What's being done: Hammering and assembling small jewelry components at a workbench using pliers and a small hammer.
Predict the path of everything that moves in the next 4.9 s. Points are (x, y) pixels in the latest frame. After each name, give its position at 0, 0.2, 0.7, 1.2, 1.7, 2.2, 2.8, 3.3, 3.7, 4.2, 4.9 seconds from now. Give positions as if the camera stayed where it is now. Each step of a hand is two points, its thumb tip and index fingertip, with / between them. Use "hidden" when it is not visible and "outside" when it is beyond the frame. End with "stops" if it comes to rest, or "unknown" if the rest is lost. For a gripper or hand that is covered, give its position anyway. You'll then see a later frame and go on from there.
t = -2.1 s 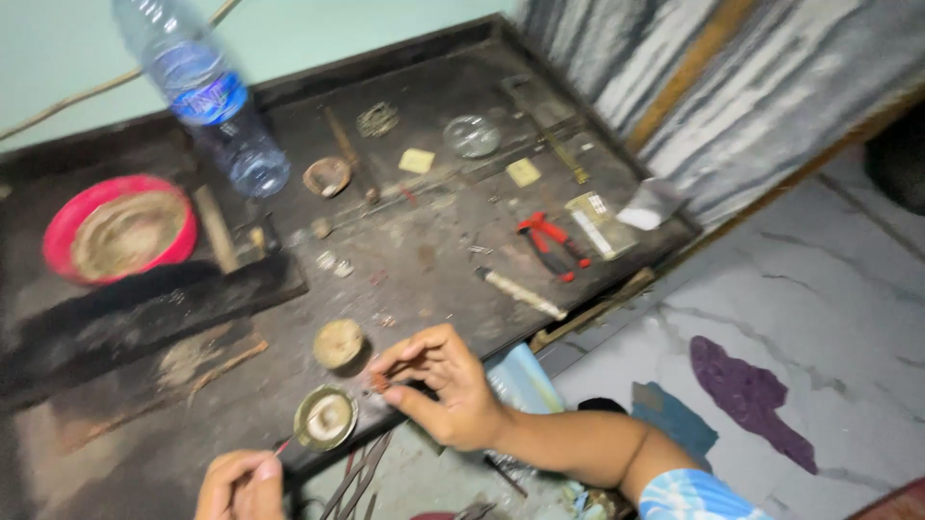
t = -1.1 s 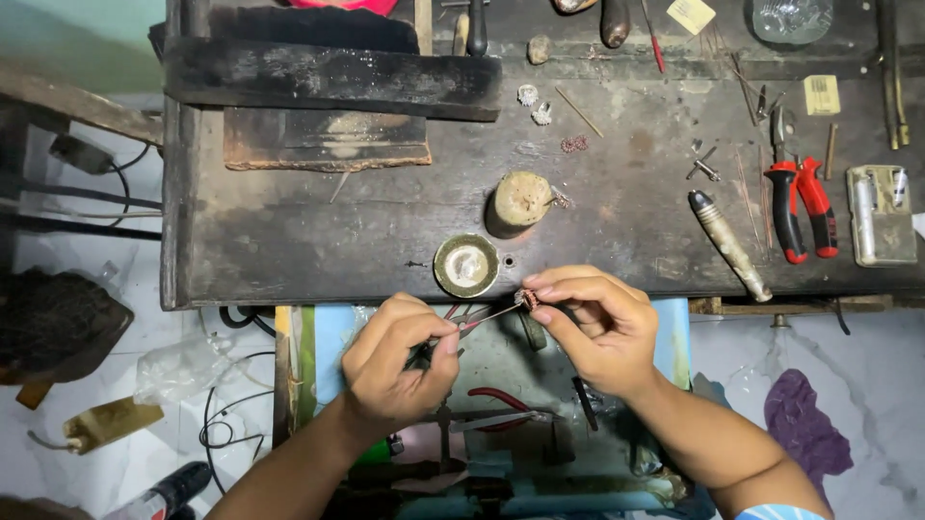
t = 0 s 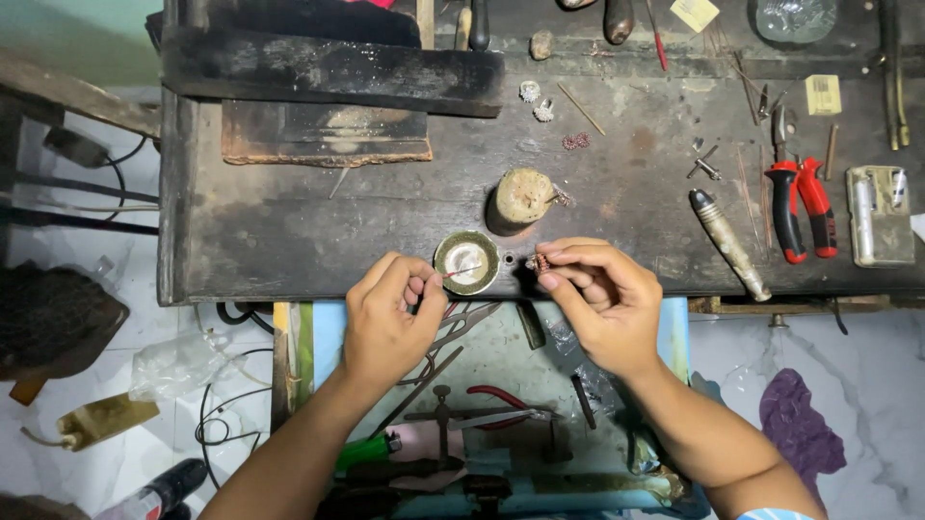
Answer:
copper beaded jewelry piece: (538, 264) (537, 264) (531, 273) (524, 287) stops
thin red-handled needle tool: (460, 272) (461, 273) (464, 293) (486, 300) stops
left hand: (431, 276)/(432, 285) (433, 279)/(434, 290) (439, 295)/(442, 306) (449, 309)/(452, 312) stops
right hand: (545, 276)/(552, 261) (543, 275)/(550, 261) (538, 285)/(545, 271) (529, 296)/(537, 283) stops

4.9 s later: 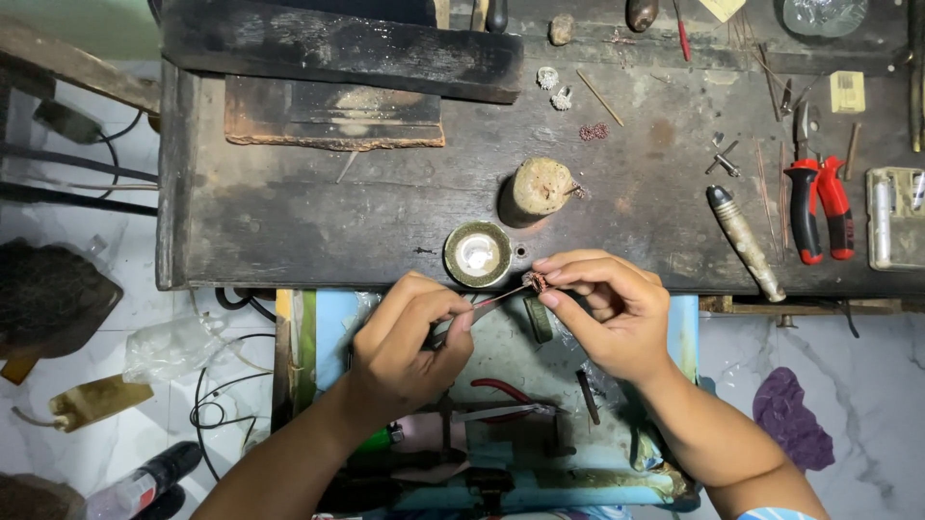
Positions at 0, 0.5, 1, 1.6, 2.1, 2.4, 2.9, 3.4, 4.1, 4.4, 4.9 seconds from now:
copper beaded jewelry piece: (536, 282) (536, 283) (536, 284) (536, 283) (541, 288) (554, 294) (554, 299) (574, 291) (573, 283) (578, 265) (577, 263)
thin red-handled needle tool: (500, 296) (501, 297) (498, 299) (497, 297) (489, 298) (471, 295) (471, 283) (475, 265) stops
left hand: (466, 306)/(469, 307) (468, 303)/(470, 307) (464, 308)/(466, 310) (460, 307)/(463, 310) (447, 311)/(450, 313) (439, 303)/(441, 305) (448, 284)/(451, 291) (443, 270)/(444, 276) stops
right hand: (543, 292)/(554, 282) (539, 294)/(552, 284) (543, 294)/(551, 281) (544, 296)/(554, 281) (545, 299)/(557, 288) (550, 309)/(573, 302) (552, 312)/(584, 299) (577, 308)/(609, 278) (579, 298)/(600, 270) (582, 282)/(598, 265) (578, 279)/(596, 259)

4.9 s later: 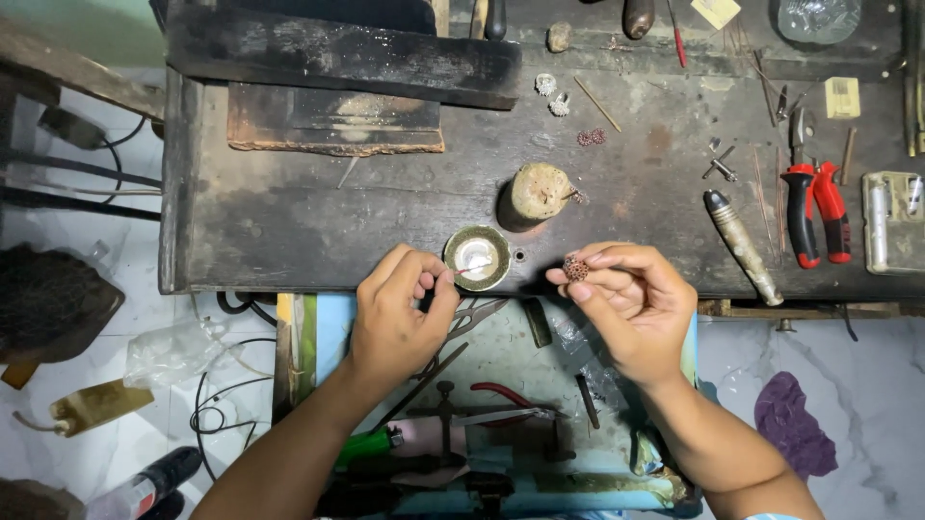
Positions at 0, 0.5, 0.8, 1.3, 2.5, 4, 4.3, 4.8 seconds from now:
copper beaded jewelry piece: (575, 267) (560, 285) (554, 293) (550, 295) (551, 295) (553, 299) (556, 302) (555, 307)
thin red-handled needle tool: (473, 269) (497, 306) (501, 313) (503, 313) (506, 309) (470, 268) stops
left hand: (444, 273)/(443, 281) (456, 312)/(458, 316) (465, 325)/(466, 321) (470, 324)/(471, 320) (471, 323)/(473, 319) (442, 274)/(442, 281) (433, 270)/(434, 276) (434, 266)/(431, 264)
right hand: (576, 283)/(594, 263) (566, 300)/(575, 277) (559, 307)/(568, 286) (557, 310)/(567, 291) (557, 310)/(567, 288) (547, 312)/(566, 305) (553, 316)/(573, 313) (556, 314)/(583, 307)

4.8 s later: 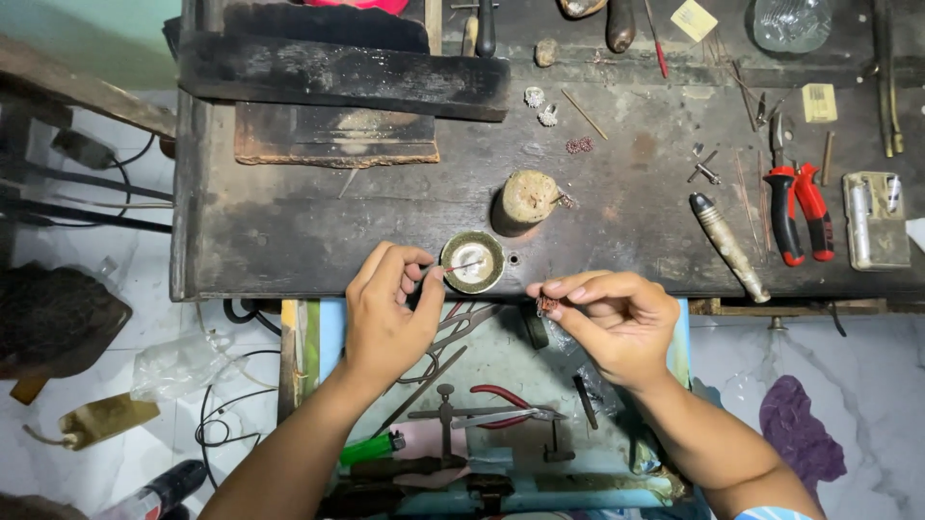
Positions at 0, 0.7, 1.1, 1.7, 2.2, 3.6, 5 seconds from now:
copper beaded jewelry piece: (546, 305) (580, 234) (593, 235) (590, 234) (549, 239) (355, 179) (260, 167)
long black block: (343, 78) (343, 78) (343, 78) (343, 78) (343, 78) (335, 67) (334, 108)
left hand: (431, 269)/(428, 266) (519, 285)/(520, 267) (581, 262)/(586, 243) (573, 243)/(582, 239) (543, 259)/(547, 239) (353, 191)/(346, 175) (262, 184)/(251, 171)
right hand: (547, 311)/(572, 303) (579, 245)/(636, 223) (587, 227)/(653, 192) (590, 231)/(647, 199) (560, 241)/(584, 196) (389, 16)/(405, 36) (382, 53)/(393, 47)

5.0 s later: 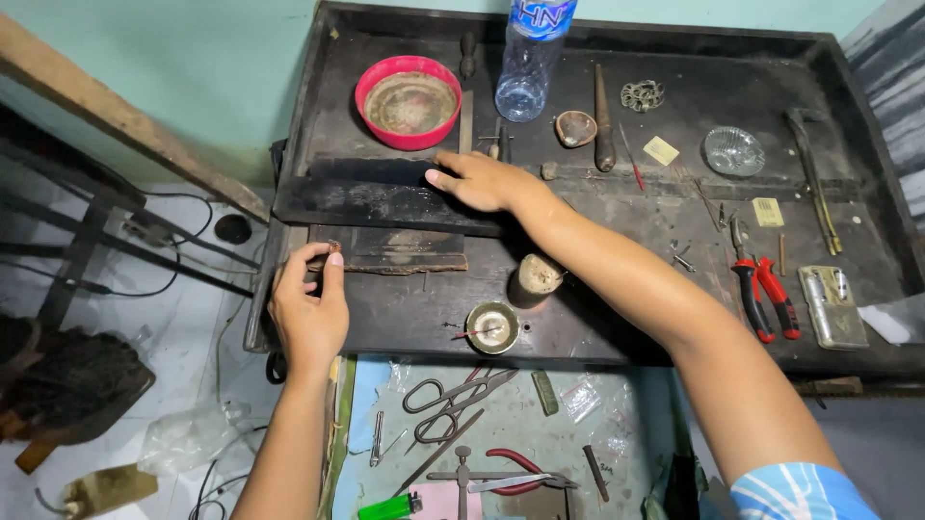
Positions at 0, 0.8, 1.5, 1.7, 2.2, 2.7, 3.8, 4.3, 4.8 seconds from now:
copper beaded jewelry piece: (335, 247) (320, 210) (298, 243) (261, 249) (381, 242) (424, 229) (431, 227) stops
long black block: (393, 207) (399, 219) (387, 237) (353, 246) (350, 234) stops
left hand: (334, 260)/(328, 250) (323, 220)/(311, 213) (304, 255)/(290, 246) (270, 259)/(256, 251) (378, 251)/(368, 247) (426, 235)/(417, 233) (436, 234)/(424, 233) (437, 232)/(429, 232) (442, 233)/(432, 233)
right hand: (433, 171)/(437, 166) (516, 255)/(514, 201) (512, 261)/(503, 214) (483, 260)/(473, 211) (516, 220)/(518, 174) (608, 372)/(612, 358) (573, 385)/(577, 366) stops

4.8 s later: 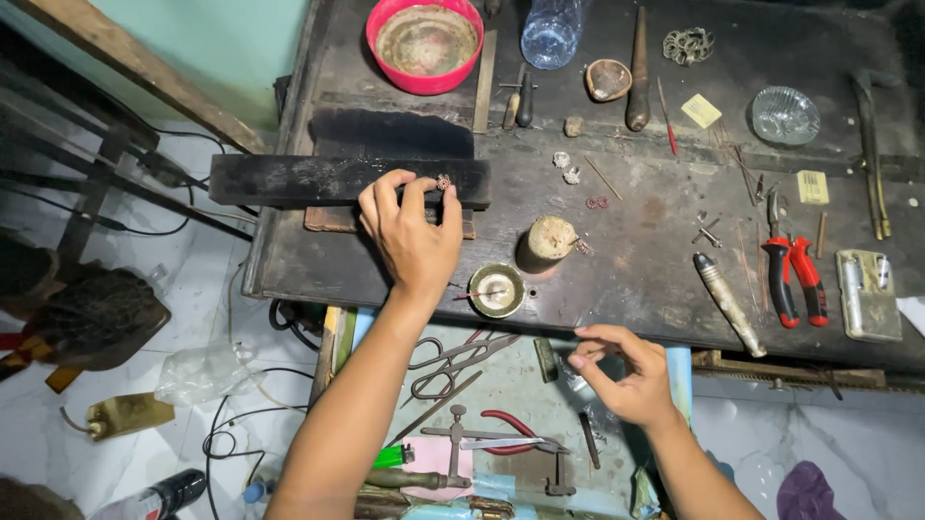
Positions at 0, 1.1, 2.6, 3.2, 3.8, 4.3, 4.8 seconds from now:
small copper beaded ring: (591, 202) (591, 202) (585, 291) hidden hidden hidden (522, 310)
left hand: (447, 190)/(436, 189) (454, 193)/(437, 190) (481, 328)/(485, 330) (548, 358)/(554, 353) (587, 300)/(584, 306) (549, 334)/(557, 325) (519, 315)/(524, 299)
right hand: (573, 358)/(580, 335) (576, 351)/(579, 334) (584, 297)/(581, 282) (601, 236)/(598, 225) (597, 235)/(595, 229) (584, 278)/(582, 267) (583, 317)/(589, 300)

